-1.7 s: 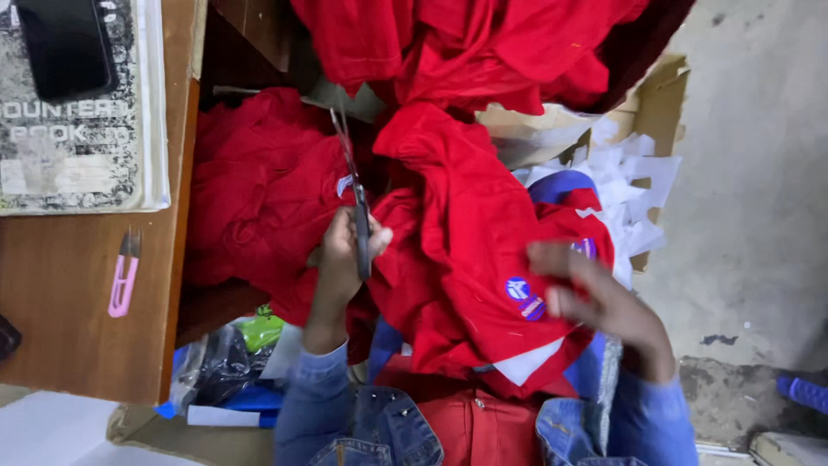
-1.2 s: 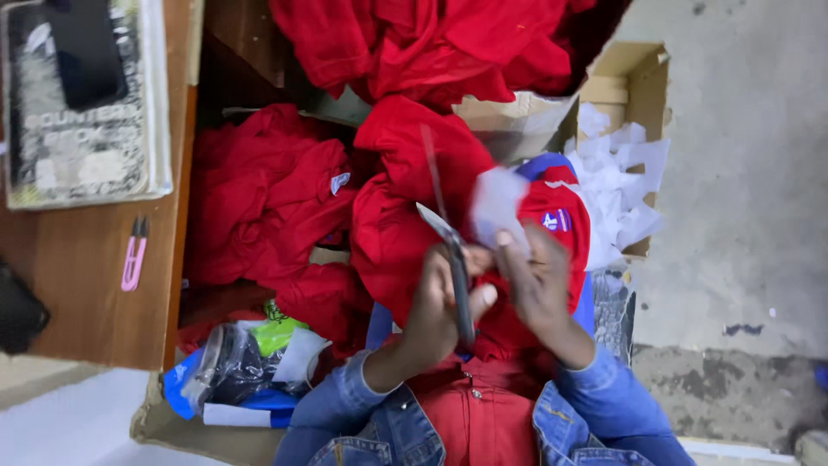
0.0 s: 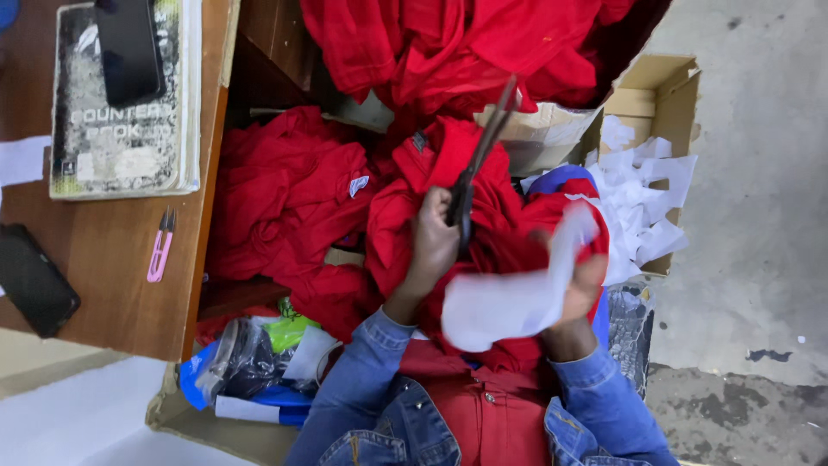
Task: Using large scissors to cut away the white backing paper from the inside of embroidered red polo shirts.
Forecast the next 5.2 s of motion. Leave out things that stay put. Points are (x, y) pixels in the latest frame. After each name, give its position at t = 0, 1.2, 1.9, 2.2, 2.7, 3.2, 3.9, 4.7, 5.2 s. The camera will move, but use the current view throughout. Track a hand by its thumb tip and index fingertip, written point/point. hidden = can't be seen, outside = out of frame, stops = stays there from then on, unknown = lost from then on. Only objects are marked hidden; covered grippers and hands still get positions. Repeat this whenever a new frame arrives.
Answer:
large black-handled scissors: (467, 179) (406, 229) (483, 295) (457, 332) (485, 296) (486, 301) (469, 307) (440, 313) (451, 314)
white backing paper piece: (517, 295) (549, 229) (566, 205) (570, 193) (580, 223) (556, 246) (547, 266) (565, 256) (520, 282)
left hand: (469, 210)/(457, 201) (470, 291)/(467, 272) (468, 336)/(455, 310) (441, 376)/(427, 363) (470, 342)/(457, 322) (480, 351)/(467, 319) (416, 335)/(414, 312) (417, 347)/(402, 329) (427, 352)/(413, 336)
right hand: (577, 266)/(538, 224) (559, 253)/(568, 241) (580, 241)/(579, 239) (581, 231)/(574, 206) (542, 282)/(564, 270) (533, 294)/(540, 280) (571, 279)/(572, 252) (564, 259)/(566, 266) (520, 294)/(522, 297)

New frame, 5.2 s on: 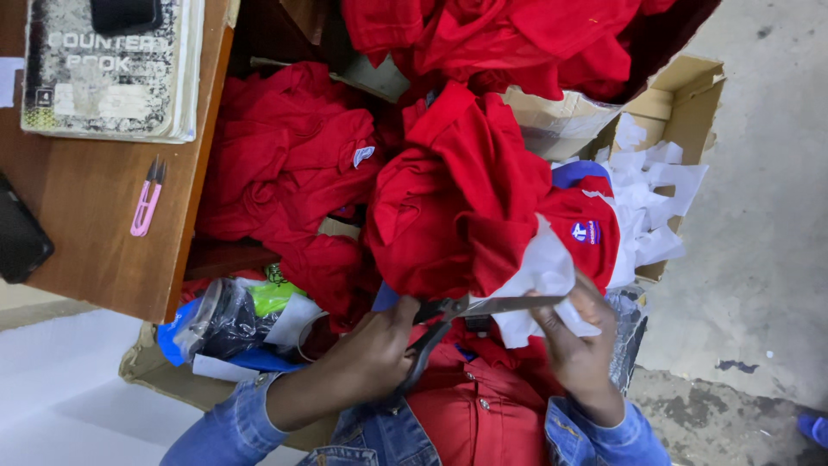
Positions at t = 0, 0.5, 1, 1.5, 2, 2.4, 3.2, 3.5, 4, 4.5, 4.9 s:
large black-handled scissors: (455, 308) (457, 298) (491, 176) (492, 228) (455, 297) (408, 340) (446, 311) (442, 310) (431, 321) (431, 322) (446, 323)
red embroidered polo shirt: (453, 194) (447, 199) (509, 185) (503, 194) (502, 211) (555, 215) (471, 200) (482, 200) (481, 205) (517, 215) (492, 209)
white backing paper piece: (537, 285) (514, 278) (508, 284) (527, 317) (546, 287) (551, 279) (514, 298) (511, 326) (538, 334) (543, 318) (519, 326)
left hand: (427, 345)/(414, 326) (430, 339)/(425, 315) (487, 236)/(478, 207) (506, 299)/(501, 266) (447, 338)/(436, 324) (370, 378)/(367, 365) (411, 346)/(403, 326) (409, 341)/(399, 322) (371, 339)/(382, 319) (396, 354)/(391, 334) (411, 356)/(404, 336)
right hand: (536, 298)/(535, 300) (511, 315)/(512, 300) (503, 273)/(496, 281) (513, 296)/(510, 307) (546, 278)/(557, 309) (549, 263)/(575, 310) (499, 313)/(504, 296) (505, 309)/(495, 310) (535, 302)/(534, 286) (537, 302)/(533, 302) (510, 317)/(505, 308)

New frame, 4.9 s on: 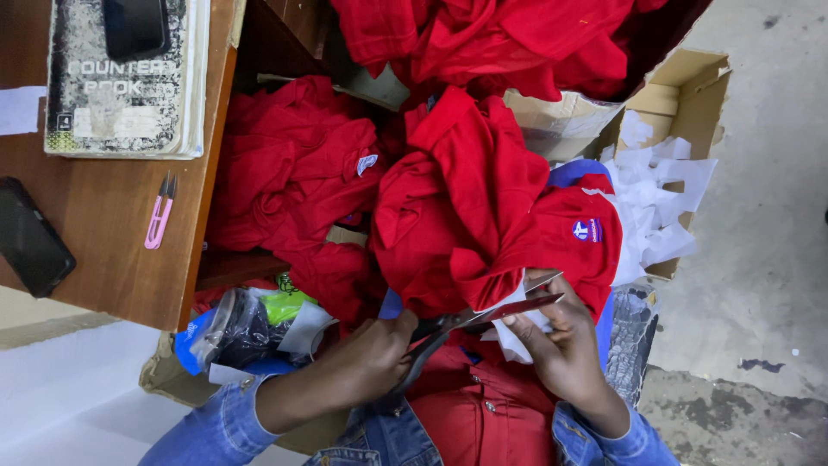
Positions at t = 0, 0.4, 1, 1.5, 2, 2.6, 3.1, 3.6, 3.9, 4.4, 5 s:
large black-handled scissors: (449, 324) (473, 270) (487, 124) (253, 144) (375, 163) (370, 150) (350, 224) (310, 208) (521, 238) (477, 218) (464, 222)
red embroidered polo shirt: (459, 205) (475, 190) (479, 155) (347, 128) (294, 142) (298, 141) (296, 172) stops
red embroidered polo shirt: (567, 249) (567, 249) (567, 249) (567, 249) (567, 249) (567, 249) (567, 249) (567, 249) (538, 247) (534, 254) (532, 240)
white backing paper piece: (517, 324) (487, 317) (500, 315) (491, 306) (482, 303) (486, 291) (684, 216) (662, 204) hidden hidden hidden
white backing paper piece: hidden hidden hidden hidden hidden hidden hidden hidden (605, 260) (489, 311) (481, 301)
left hand: (415, 357)/(407, 338) (452, 312)/(441, 288) (458, 154)/(450, 126) (226, 166)/(195, 181) (370, 172)/(347, 168) (362, 166)/(340, 152) (360, 228)/(352, 235) (336, 265)/(321, 259) (527, 308)/(513, 255) (496, 300)/(501, 258) (497, 298)/(491, 251)
right hand: (508, 316)/(503, 307) (474, 305)/(470, 302) (478, 297)/(482, 305) (468, 288)/(460, 291) (464, 288)/(458, 291) (469, 276)/(467, 284) (690, 207)/(679, 200) (659, 201)/(643, 208) (587, 247)/(583, 254) (532, 272)/(508, 268) (569, 250)/(548, 256)

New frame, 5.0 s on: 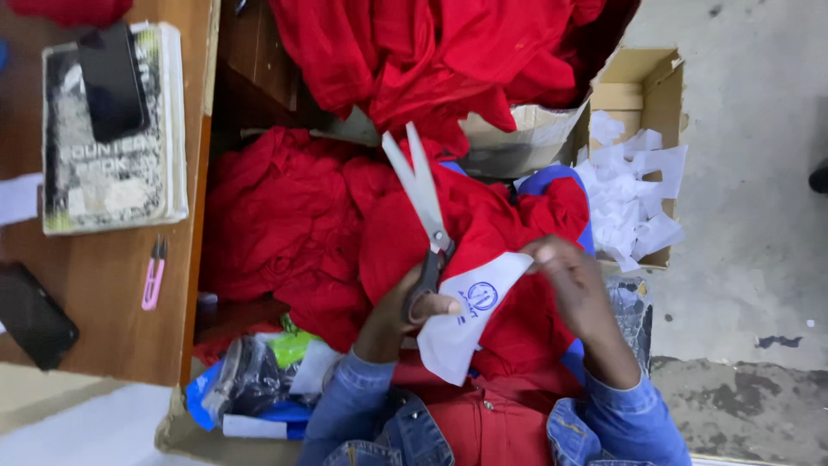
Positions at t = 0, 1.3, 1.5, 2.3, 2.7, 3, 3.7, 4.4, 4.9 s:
large black-handled scissors: (440, 241) (455, 230) (464, 236) (444, 227) (432, 211) (393, 267) (394, 319) (416, 300) (433, 283)
red embroidered polo shirt: (479, 252) (477, 248) (482, 251) (483, 251) (474, 254) (473, 240) (466, 242) (462, 235) (461, 231)
white backing paper piece: (466, 315) (510, 322) (512, 327) (510, 316) (492, 270) (484, 253) stops
left hand: (480, 309)/(471, 265) (484, 285)/(470, 267) (491, 294)/(478, 274) (479, 291)/(469, 274) (461, 258)/(448, 244) (405, 292)/(394, 291) (374, 364)/(369, 353) (391, 333)/(386, 306) (405, 322)/(396, 289)
right hand: (540, 255)/(523, 263) (505, 294)/(520, 311) (476, 321)/(510, 341) (487, 307)/(485, 313) (489, 278)/(488, 291) (473, 248)/(470, 269) (473, 254)/(480, 263) (470, 279)/(489, 299) (455, 280)/(490, 305)

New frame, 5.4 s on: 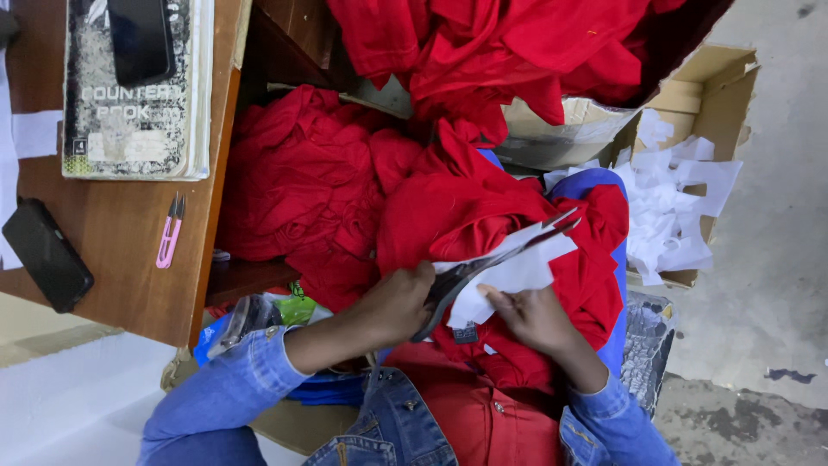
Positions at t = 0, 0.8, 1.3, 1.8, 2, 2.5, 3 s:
large black-handled scissors: (467, 271) (497, 246) (461, 263) (446, 278) (459, 238) (482, 231) (443, 227)
red embroidered polo shirt: (494, 233) (510, 233) (518, 245) (504, 247) (516, 255) (503, 259) (506, 261)
white backing paper piece: (505, 269) (517, 260) (516, 262) (575, 267) (581, 265) (552, 270) (557, 277)
left hand: (432, 313)/(429, 286) (473, 304)/(461, 283) (428, 317)/(433, 295) (414, 308)/(421, 291) (452, 297)/(450, 275) (497, 279)/(469, 255) (470, 279)/(453, 262)
right hand: (486, 293)/(501, 307) (504, 285)/(520, 302) (511, 285)/(503, 256) (648, 281)/(659, 254) (636, 259)/(686, 197) (616, 270)/(625, 274) (655, 278)/(645, 246)

